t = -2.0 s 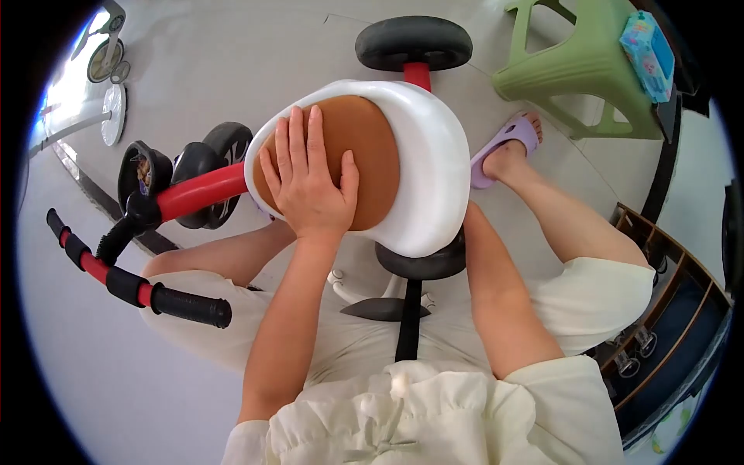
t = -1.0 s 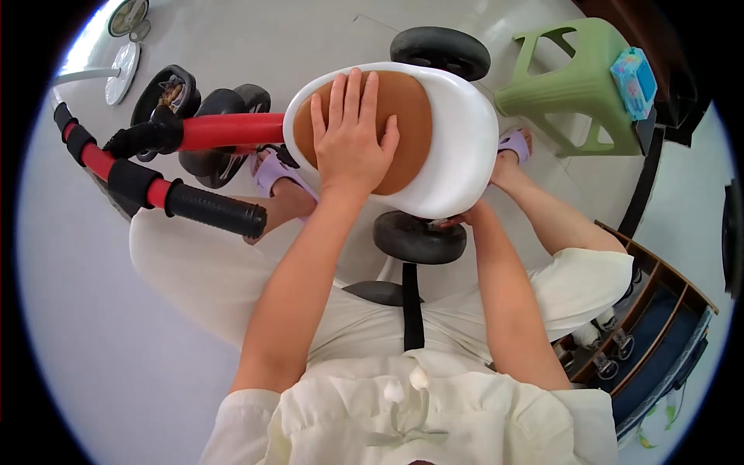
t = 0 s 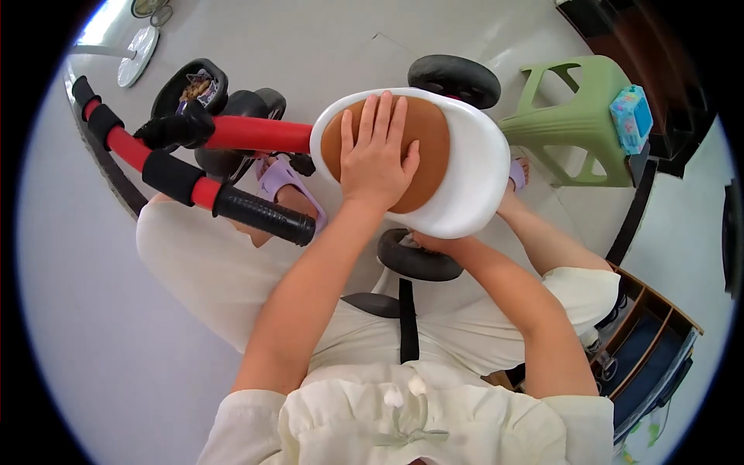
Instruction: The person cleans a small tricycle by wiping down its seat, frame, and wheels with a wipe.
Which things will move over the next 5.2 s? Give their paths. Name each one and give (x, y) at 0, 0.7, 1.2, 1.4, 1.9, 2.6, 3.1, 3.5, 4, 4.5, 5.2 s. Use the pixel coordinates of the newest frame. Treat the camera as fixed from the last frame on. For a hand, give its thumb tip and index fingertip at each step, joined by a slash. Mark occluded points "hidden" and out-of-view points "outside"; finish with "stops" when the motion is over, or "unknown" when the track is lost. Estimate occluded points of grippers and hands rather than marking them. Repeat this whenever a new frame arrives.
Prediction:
small crumpled wet wipe: (408, 241) (440, 184) (446, 144) (437, 144) (429, 126) (425, 148) (423, 139) (412, 147) (412, 141) (377, 151) (377, 135)
right hand: (411, 226)/(401, 209) (440, 192)/(440, 188) (445, 167)/(447, 152) (435, 176)/(439, 152) (424, 152)/(422, 129) (413, 174)/(416, 147) (419, 157)/(412, 141) (403, 176)/(413, 148) (421, 149)/(419, 135) (371, 189)/(374, 158) (380, 140)/(371, 142)

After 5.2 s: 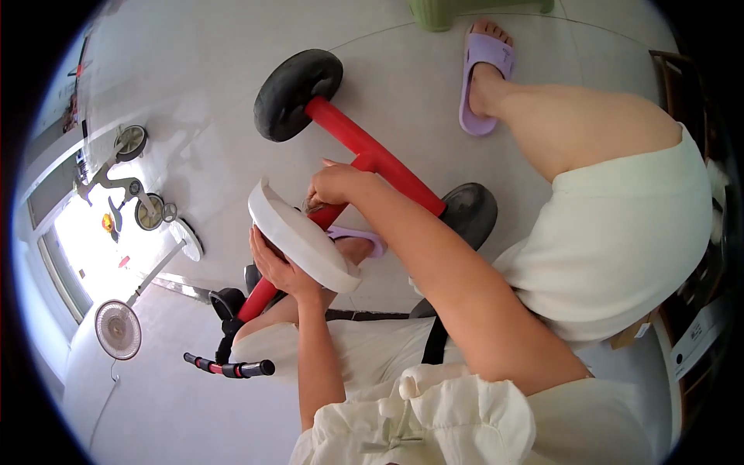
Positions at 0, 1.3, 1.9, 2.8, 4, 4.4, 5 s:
small crumpled wet wipe: (313, 205) (365, 197) (346, 214) hidden (383, 180) (399, 182) (398, 153)
right hand: (316, 209)/(317, 209) (368, 187)/(357, 186) (341, 203)/(329, 201) (328, 223)/(308, 233) (390, 169)/(385, 165) (414, 176)/(403, 166) (397, 146)/(393, 140)

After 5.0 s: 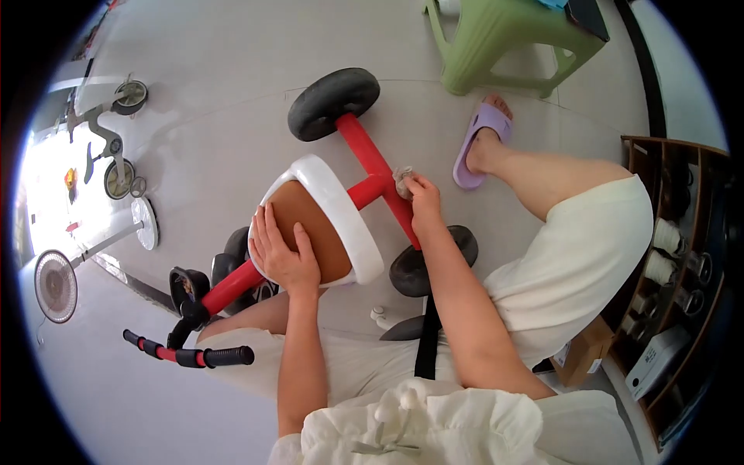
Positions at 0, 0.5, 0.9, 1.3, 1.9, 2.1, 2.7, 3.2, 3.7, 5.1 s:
small crumpled wet wipe: (403, 181) (375, 162) (389, 179) (362, 162) (394, 211) (384, 197) (407, 244) (416, 238) (406, 213) (367, 165)
right hand: (406, 175)/(402, 170) (367, 163)/(372, 161) (382, 178)/(388, 175) (361, 163)/(370, 160) (392, 219)/(400, 215) (378, 195)/(387, 189) (405, 250)/(419, 231) (417, 240)/(427, 222) (404, 217)/(411, 199) (367, 161)/(372, 161)

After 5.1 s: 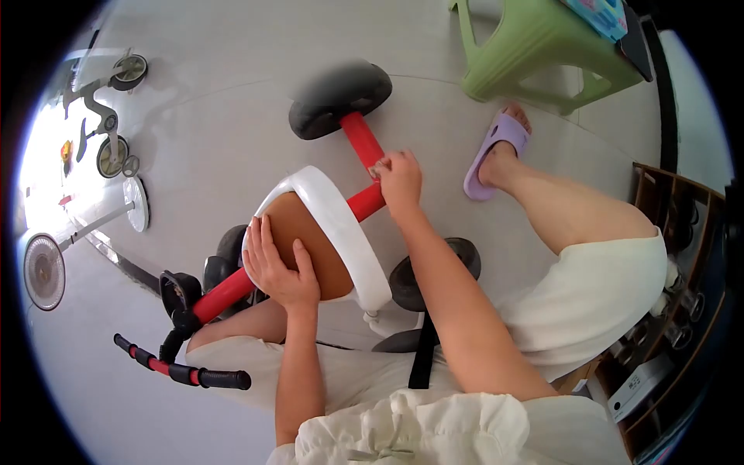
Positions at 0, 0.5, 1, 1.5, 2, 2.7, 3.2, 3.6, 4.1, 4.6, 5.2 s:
small crumpled wet wipe: (378, 170) (377, 166) (367, 142) (385, 142) (389, 148) (386, 173) (368, 195) (341, 212) (369, 195) (399, 202) (403, 201)
right hand: (379, 166)/(384, 166) (375, 165)/(378, 163) (367, 141)/(372, 140) (378, 132)/(371, 134) (379, 130)/(372, 136) (383, 185)/(381, 179) (371, 193)/(363, 189) (344, 210)/(337, 209) (364, 214)/(365, 208) (397, 208)/(398, 203) (399, 202)/(405, 201)

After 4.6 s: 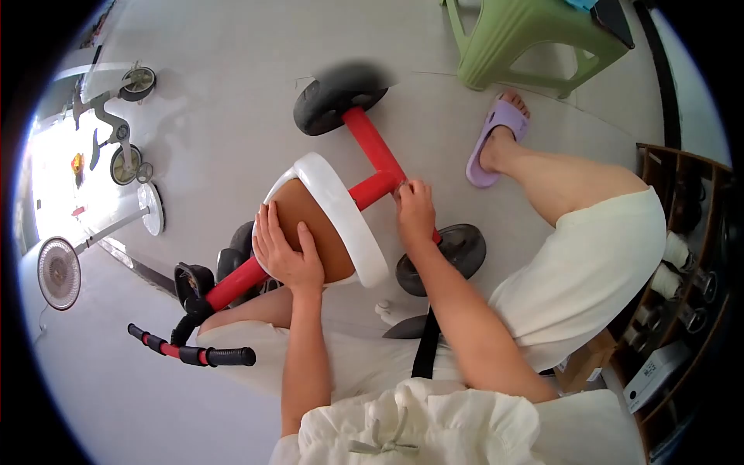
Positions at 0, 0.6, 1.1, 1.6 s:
right hand: (400, 195)/(400, 190) (402, 189)/(407, 188) (404, 191)/(407, 190) (411, 234)/(405, 221)

